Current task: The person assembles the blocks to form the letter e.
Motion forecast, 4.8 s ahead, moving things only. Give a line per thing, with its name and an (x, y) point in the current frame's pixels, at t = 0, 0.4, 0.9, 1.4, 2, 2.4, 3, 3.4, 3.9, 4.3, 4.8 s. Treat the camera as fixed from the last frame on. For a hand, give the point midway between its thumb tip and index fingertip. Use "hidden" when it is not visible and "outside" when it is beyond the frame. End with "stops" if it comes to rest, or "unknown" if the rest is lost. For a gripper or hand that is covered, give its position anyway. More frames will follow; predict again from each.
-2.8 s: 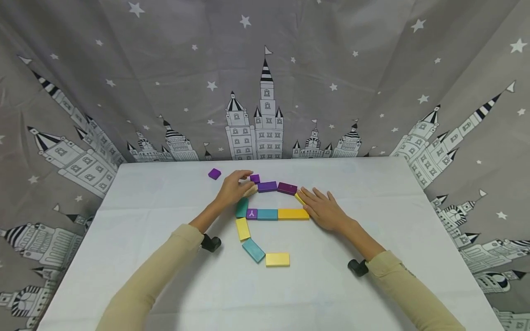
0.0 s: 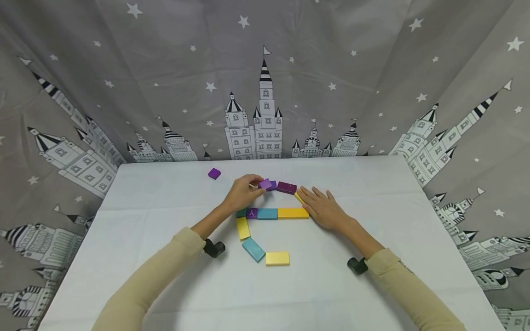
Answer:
small purple square block: (265, 185) (275, 198) (287, 224) (293, 246) (295, 252) (296, 253) stops
left hand: (254, 185) (264, 199) (275, 225) (282, 246) (284, 252) (284, 254) (285, 256) (284, 257) (284, 257) (283, 248) (240, 196)

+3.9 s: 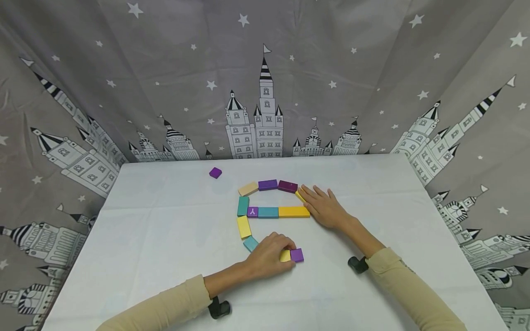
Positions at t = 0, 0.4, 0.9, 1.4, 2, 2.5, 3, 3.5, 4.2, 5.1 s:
small purple square block: (215, 173) (215, 173) (215, 173) (215, 173) (215, 172) (220, 171) (245, 182) (272, 206) (303, 242) (309, 251)
left hand: (285, 256) (284, 247) (241, 195) (209, 172) (205, 172) (210, 173) (235, 183) (261, 207) (292, 243) (298, 252)

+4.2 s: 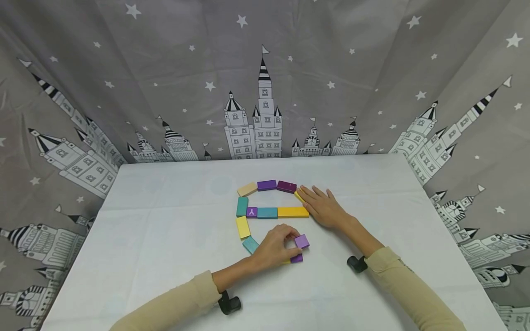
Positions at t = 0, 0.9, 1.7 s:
small purple square block: (302, 242) (308, 251) (308, 252)
left hand: (291, 243) (297, 252) (297, 253)

